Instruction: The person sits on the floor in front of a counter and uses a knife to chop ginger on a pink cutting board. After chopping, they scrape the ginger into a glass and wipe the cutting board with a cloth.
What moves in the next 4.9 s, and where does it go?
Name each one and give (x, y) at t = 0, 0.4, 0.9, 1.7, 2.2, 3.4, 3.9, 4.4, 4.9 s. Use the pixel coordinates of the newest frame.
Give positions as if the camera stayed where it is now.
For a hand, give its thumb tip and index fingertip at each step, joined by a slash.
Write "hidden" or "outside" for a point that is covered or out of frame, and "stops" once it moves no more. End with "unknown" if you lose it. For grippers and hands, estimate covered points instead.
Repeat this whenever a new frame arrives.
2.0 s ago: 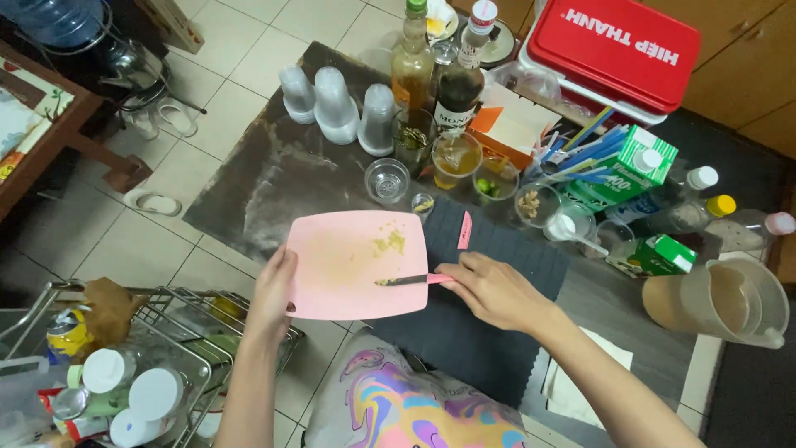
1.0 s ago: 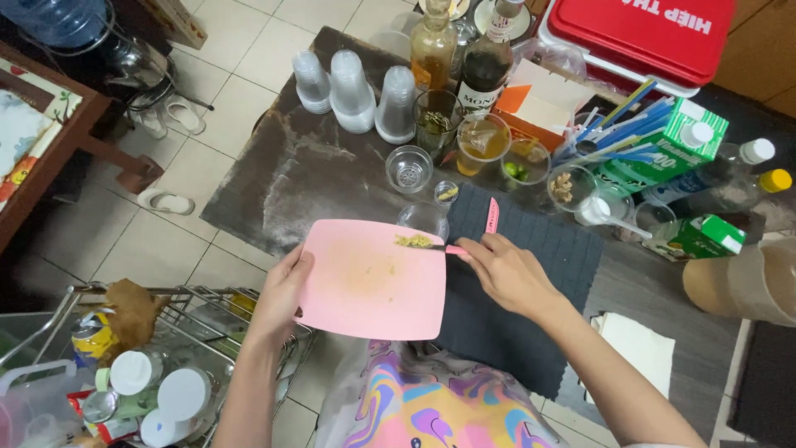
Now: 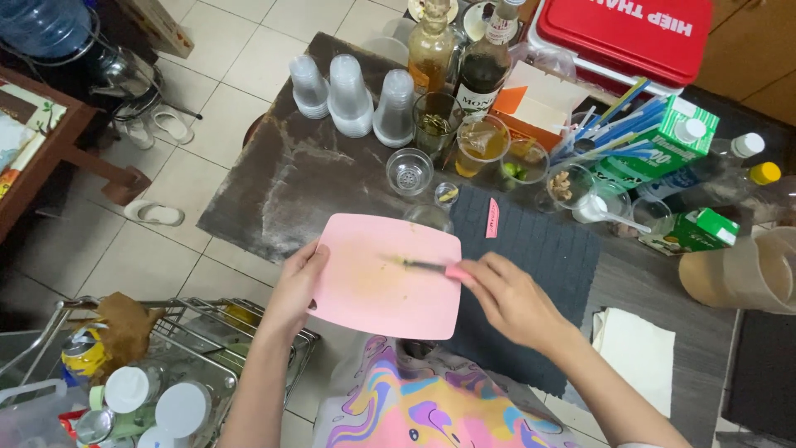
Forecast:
pink cutting board: (387, 276) (393, 273) (400, 281) (396, 283) (398, 283) (396, 285) (389, 263) (365, 280) (346, 268)
pink-handled knife: (445, 269) (451, 300) (460, 251) (457, 244) (444, 274) (460, 247) (478, 230) (477, 232) (468, 239)
left hand: (328, 246)/(336, 238) (334, 242)/(342, 233) (345, 242)/(356, 231) (342, 244)/(353, 236) (345, 248)/(354, 238) (339, 246)/(348, 234) (315, 246)/(320, 216) (303, 266)/(319, 249) (315, 231)/(324, 221)
right hand: (463, 277)/(455, 266) (480, 308)/(465, 294) (481, 260)/(471, 247) (480, 253)/(471, 242) (468, 288)/(454, 274) (488, 260)/(471, 246) (504, 238)/(492, 227) (501, 240)/(489, 230) (488, 245)/(478, 235)

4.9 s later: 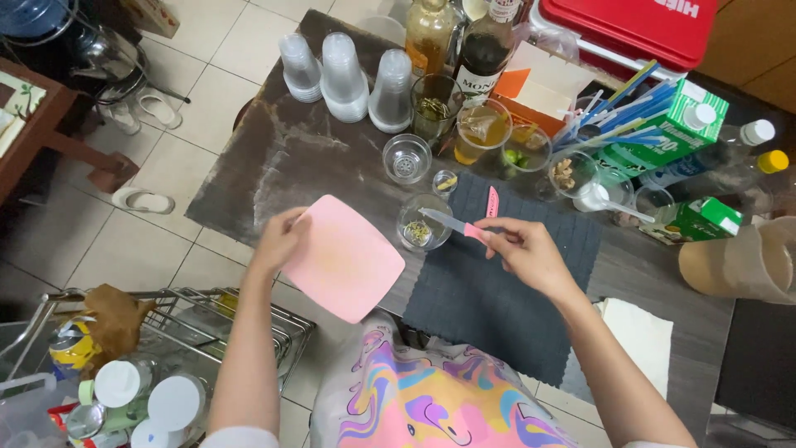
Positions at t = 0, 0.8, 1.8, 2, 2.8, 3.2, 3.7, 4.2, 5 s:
pink-handled knife: (466, 229) (476, 238) (474, 234) (485, 244) (614, 281) (637, 322) (676, 331) (661, 331) (639, 331)
white cloth: (633, 348) (633, 348) (633, 348) (633, 348) (633, 348) (633, 348) (662, 319) (612, 305) (531, 255)
left hand: (308, 220)/(317, 210) (442, 254)/(416, 175) (451, 260)/(429, 197) (453, 261)/(428, 195) (494, 259)/(498, 255) (608, 300)/(592, 271) (620, 267)/(641, 284) (605, 289)/(598, 287) (517, 232)/(525, 226)
right hand: (488, 235)/(476, 225) (494, 246)/(485, 236) (512, 249)/(496, 232) (522, 259)/(502, 252) (618, 303)/(627, 293) (627, 342)/(635, 332) (657, 343)/(649, 331) (616, 326)/(600, 319) (625, 342)/(606, 345)

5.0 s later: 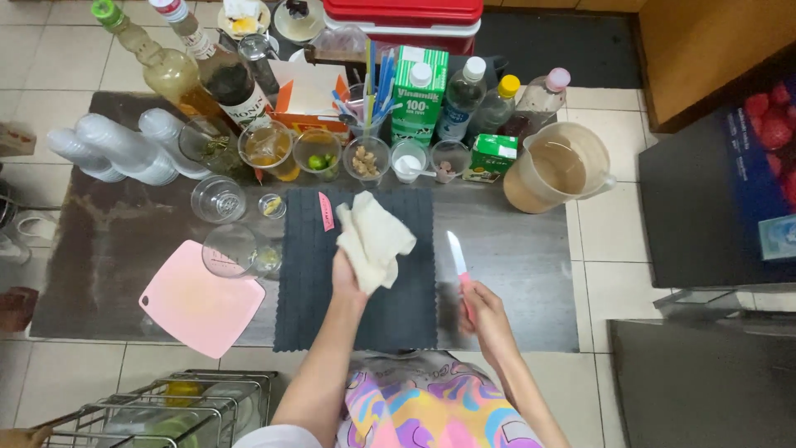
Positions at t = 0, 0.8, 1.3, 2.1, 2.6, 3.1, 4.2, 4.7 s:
pink cutting board: (201, 299) (201, 299) (201, 299) (89, 286) (387, 221) (390, 222) (414, 224) (389, 225)
pink-handled knife: (464, 275) (340, 232) stops
white cloth: (373, 240) (204, 357) (204, 372) (109, 394) (280, 282) (371, 258) (359, 257) (385, 264)
left hand: (358, 224)/(372, 214) (143, 361)/(177, 328) (209, 343)/(203, 365) (115, 360)/(107, 362) (295, 255)/(283, 277) (415, 265)/(402, 214) (377, 252)/(328, 190) (378, 226)/(351, 187)
right hand: (470, 287)/(455, 296) (373, 239)/(377, 210) (350, 262)/(349, 236) (341, 257)/(337, 247) (422, 218)/(391, 207) (425, 232)/(392, 221) (448, 225)/(411, 208) (422, 222)/(370, 220)

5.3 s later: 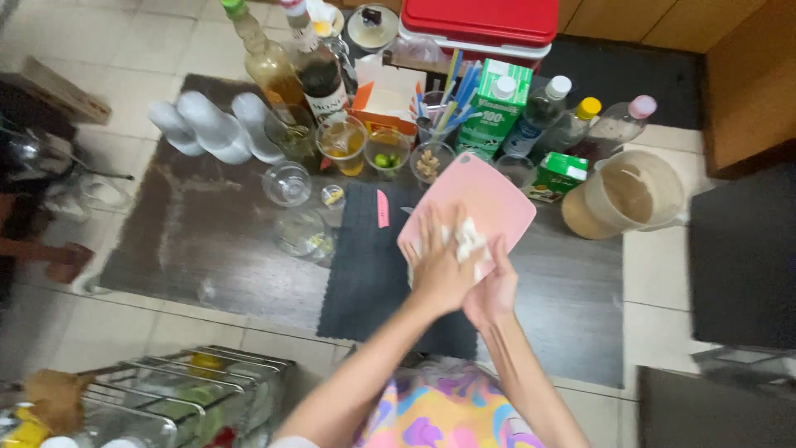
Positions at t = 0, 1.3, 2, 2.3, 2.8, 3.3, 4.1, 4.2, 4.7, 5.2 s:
pink cutting board: (468, 218) (464, 240) (457, 255) (459, 251) (502, 242) (449, 284) (413, 292) stops
white cloth: (456, 246) (458, 242) (435, 202) (445, 183) (421, 205) (339, 225) (444, 261) (471, 264) (539, 309) (537, 306)
left hand: (457, 210)/(430, 178) (474, 191)/(442, 174) (458, 200)/(414, 179) (468, 173)/(439, 175) (429, 213)/(430, 223) (338, 213)/(359, 209) (424, 227)/(462, 227) (437, 226)/(478, 229) (517, 300)/(506, 267) (439, 270)/(441, 260)
right hand: (501, 221)/(460, 211) (499, 227)/(458, 213) (493, 237)/(454, 228) (486, 243)/(454, 233) (552, 243)/(511, 218) (465, 258)/(464, 260) (471, 250)/(470, 248) (499, 260)/(500, 257) (562, 282)/(570, 274) (506, 207)/(512, 196)

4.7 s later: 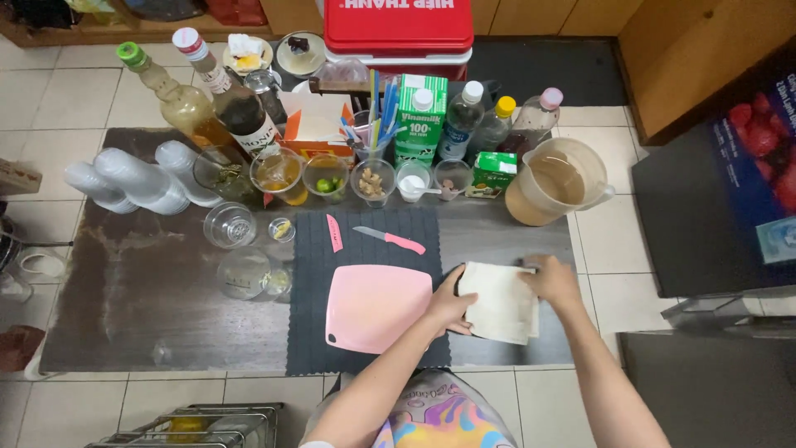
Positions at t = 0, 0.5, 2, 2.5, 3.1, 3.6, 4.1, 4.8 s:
clear plastic cup of dark dried fruit: (451, 179) (453, 188) (401, 279) (394, 287) (386, 278) (349, 264) (353, 264) (386, 271)
left hand: (479, 298)/(465, 267) (398, 285)/(399, 273) (400, 293)/(400, 257) (393, 298)/(393, 263) (385, 289)/(380, 257) (363, 276)/(342, 249) (363, 275)/(346, 246) (382, 286)/(387, 251)
right hand: (519, 272)/(525, 262) (452, 210)/(457, 198) (405, 283)/(399, 277) (398, 290)/(398, 286) (392, 287)/(389, 273) (393, 305)/(390, 294) (395, 274)/(387, 268) (399, 267)/(403, 265)

